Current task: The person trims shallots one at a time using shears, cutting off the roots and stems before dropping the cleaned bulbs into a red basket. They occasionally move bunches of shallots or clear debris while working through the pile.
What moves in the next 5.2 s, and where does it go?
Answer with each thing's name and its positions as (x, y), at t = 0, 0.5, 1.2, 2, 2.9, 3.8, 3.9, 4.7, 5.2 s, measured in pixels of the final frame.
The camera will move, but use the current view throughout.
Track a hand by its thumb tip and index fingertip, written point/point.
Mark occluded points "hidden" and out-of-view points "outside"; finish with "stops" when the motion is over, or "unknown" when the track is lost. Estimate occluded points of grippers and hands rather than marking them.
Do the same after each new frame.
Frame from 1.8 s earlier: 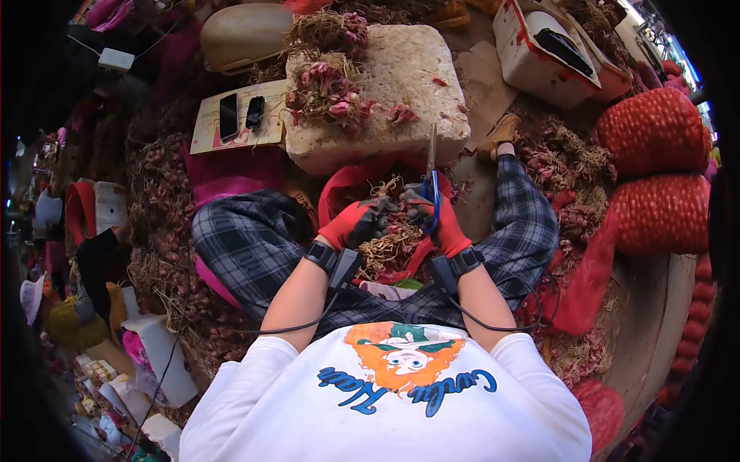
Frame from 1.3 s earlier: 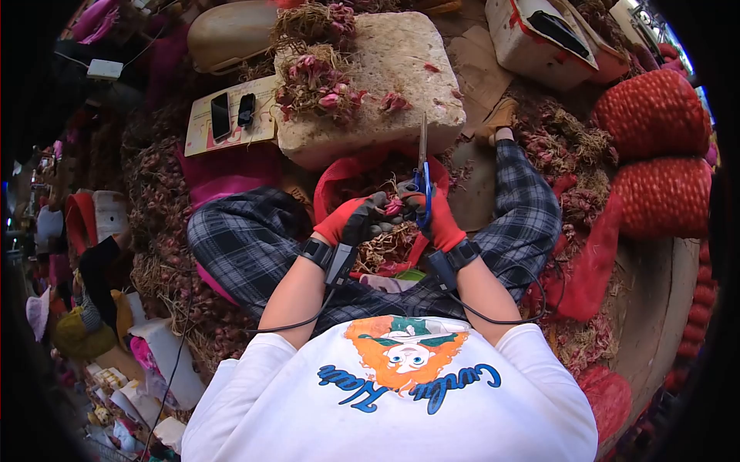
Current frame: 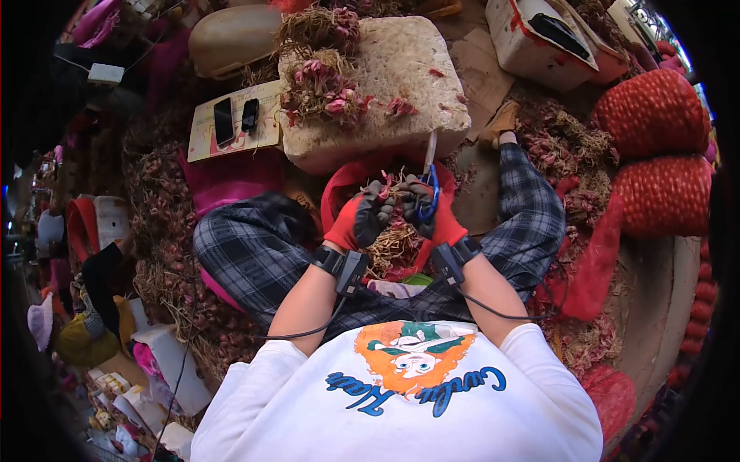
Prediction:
blue-handled scissors: (428, 177) (409, 216) (428, 206) (436, 189) (434, 163) (410, 208) (410, 210) (417, 181) (437, 180)
small shallot cluster with roots: (391, 191) (377, 187) (382, 194) (390, 188) (406, 191) (368, 188) (368, 189) (393, 205) (284, 191)
left hand: (377, 184)/(384, 192) (366, 181)/(377, 189) (378, 186)/(380, 195) (380, 185)/(390, 184) (389, 183)/(401, 188) (354, 192)/(369, 183) (357, 196)/(369, 184) (372, 193)/(381, 182) (264, 205)/(263, 188)
right hand: (411, 188)/(404, 186) (403, 242)/(421, 213) (431, 218)/(420, 227) (431, 202)/(419, 203) (425, 184)/(416, 185) (412, 235)/(424, 210) (412, 236)/(423, 213) (412, 204)/(400, 204) (425, 202)/(416, 195)

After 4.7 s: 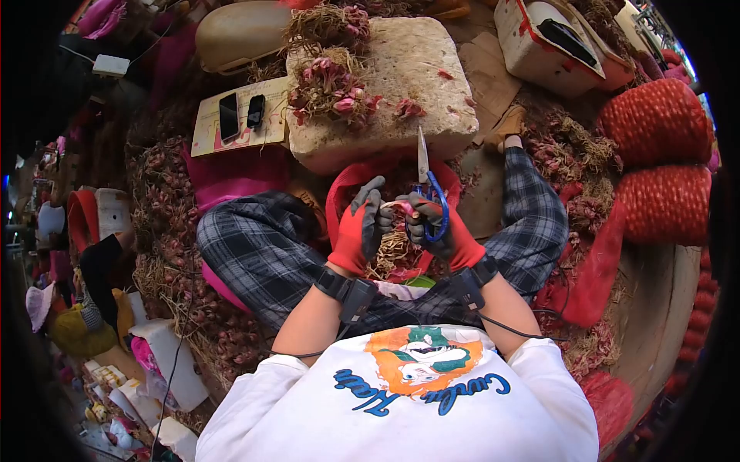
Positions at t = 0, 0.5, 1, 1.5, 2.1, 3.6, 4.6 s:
blue-handled scissors: (425, 182) (444, 182) (444, 170) (403, 96) (431, 182) (425, 189) (449, 179)
small shallot cluster with roots: (400, 207) (292, 189) hidden hidden hidden hidden hidden
small pink shallot cluster: (408, 110) (408, 110) (408, 110) (410, 143) (411, 189) (400, 209) (409, 187)
left hand: (379, 194)/(388, 183) (270, 202)/(270, 185) (174, 227)/(177, 216) (367, 176)/(376, 173) (408, 191)/(412, 200) (395, 211)/(401, 206) (391, 189)/(390, 174)
right hand: (420, 206)/(407, 205) (432, 204)/(423, 197) (433, 184)/(430, 180) (414, 112)/(416, 94) (431, 204)/(425, 198) (428, 200)/(414, 201) (440, 191)/(426, 176)

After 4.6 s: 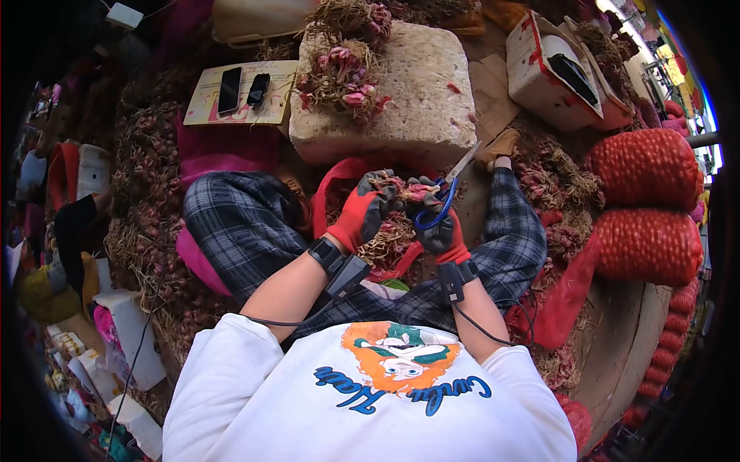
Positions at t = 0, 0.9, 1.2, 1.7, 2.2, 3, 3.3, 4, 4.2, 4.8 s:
blue-handled scissors: (446, 187) (435, 180) (424, 181) (411, 188) (418, 188) (416, 225) (429, 229) (426, 242) (423, 238) (424, 235)
small pink shallot cluster: (402, 189) (405, 192) (399, 196) (390, 208) (401, 211) (389, 189) (380, 188) (385, 188) (391, 199) (388, 192)
left hand: (389, 188)/(390, 173) (394, 198)/(402, 189) (394, 192)/(400, 196) (379, 178)/(387, 193) (394, 207)/(399, 209) (378, 189)/(384, 188) (376, 188)/(377, 185) (369, 188)/(378, 185) (378, 198)/(385, 196) (380, 196)/(381, 187)
right hand: (437, 197)/(424, 181) (419, 198)/(417, 185) (415, 198)/(412, 186) (404, 208)/(402, 196) (411, 204)/(408, 200) (412, 241)/(423, 229) (425, 242)/(418, 244) (434, 245)/(417, 272) (425, 244)/(410, 264) (421, 252)/(427, 243)

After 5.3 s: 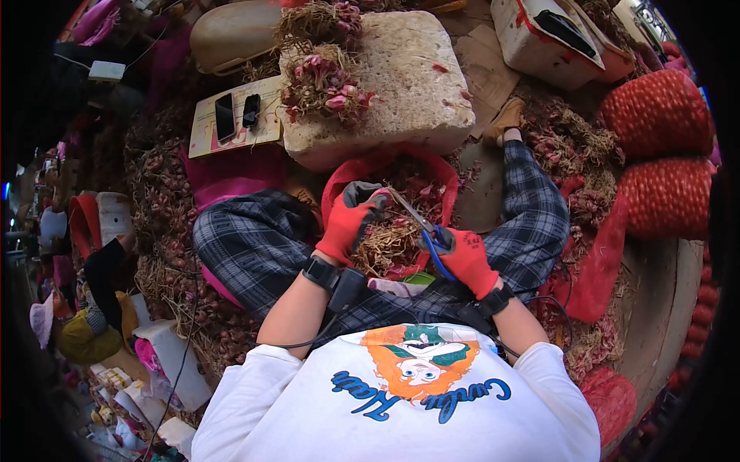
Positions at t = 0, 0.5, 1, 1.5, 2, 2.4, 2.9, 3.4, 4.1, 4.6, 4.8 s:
blue-handled scissors: (424, 229) (433, 228) (434, 233) (436, 170) (432, 177) (414, 207) (420, 213) (429, 215) (429, 226) (425, 214) (430, 209)
small pink shallot cluster: (383, 195) (382, 178) (396, 190) (408, 183) (388, 190) (367, 178) (371, 182) (378, 180) (364, 177) hidden hidden
left hand: (379, 197)/(380, 187) (380, 200)/(379, 186) (384, 208)/(389, 199) (397, 215)/(397, 200) (381, 190)/(386, 178) (365, 182)/(365, 169) (374, 191)/(367, 171) (377, 194)/(373, 180) (350, 193)/(343, 181) (222, 265)/(220, 260) (180, 200)/(172, 189)
right hand: (425, 247)/(434, 240) (432, 251)/(440, 236) (434, 249)/(440, 246) (413, 200)/(413, 184) (417, 194)/(410, 192) (409, 231)/(421, 214) (419, 237)/(426, 219) (429, 240)/(439, 219) (431, 245)/(432, 236) (424, 232)/(427, 223) (429, 227)/(433, 216)

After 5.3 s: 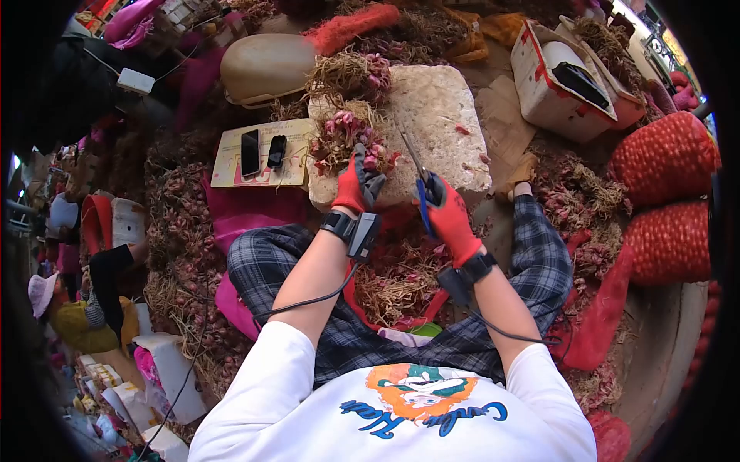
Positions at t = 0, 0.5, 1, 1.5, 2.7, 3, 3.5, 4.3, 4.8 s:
blue-handled scissors: (422, 182) (380, 167) (369, 185) (388, 193) (393, 191) (384, 163) (379, 187) (413, 213) (429, 229)
bunch of shallots with dry stems: (348, 139) (345, 139) (349, 150) (355, 149) (368, 136) (369, 134) (366, 146) stops
pink and white shallot cluster: hidden hidden hidden hidden (350, 152) (346, 148) (337, 148) (397, 244) (410, 260)
left hand: (358, 148)/(368, 159) (352, 148)/(322, 127) (330, 143)/(311, 120) (318, 139)/(325, 135) (346, 164)/(360, 152) (333, 142)/(347, 140) (316, 142)/(325, 133) (384, 228)/(390, 223) (407, 260)/(412, 249)
right hand: (415, 197)/(421, 179) (374, 180)/(374, 166) (360, 196)/(359, 194) (385, 200)/(378, 209) (396, 191)/(386, 223) (382, 163)/(372, 187) (378, 189)/(372, 217) (403, 236)/(401, 224) (418, 254)/(415, 244)

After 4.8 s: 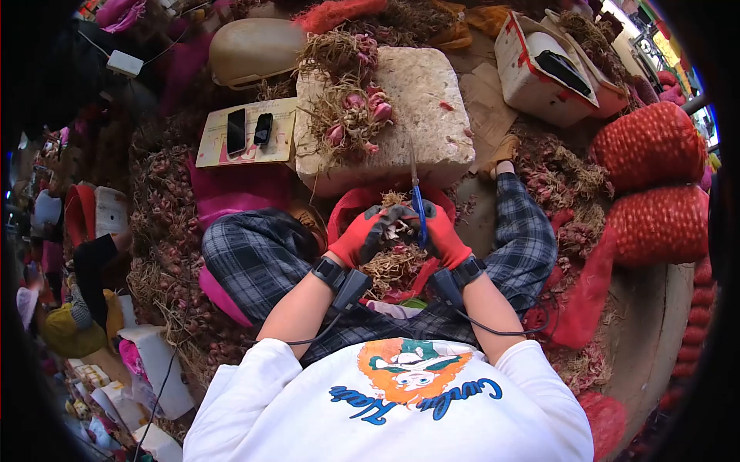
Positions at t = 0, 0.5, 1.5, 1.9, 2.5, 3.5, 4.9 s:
blue-handled scissors: (416, 193) (423, 185) (416, 180) (405, 196) (391, 193) (423, 180) (398, 192)
pink and white shallot cluster: (399, 224) (404, 210) (398, 206) (391, 210) (388, 219) (392, 212) (384, 217)
left hand: (396, 223)/(400, 214) (395, 217)/(399, 196) (391, 208)/(392, 197) (386, 210)/(387, 202) (384, 206)/(388, 206) (385, 204)/(394, 201) (377, 197)/(402, 199)
right hand: (407, 217)/(404, 208) (420, 201)/(412, 196) (406, 198)/(400, 193) (396, 218)/(395, 214) (393, 215)/(394, 193) (403, 212)/(402, 197) (394, 214)/(393, 197)

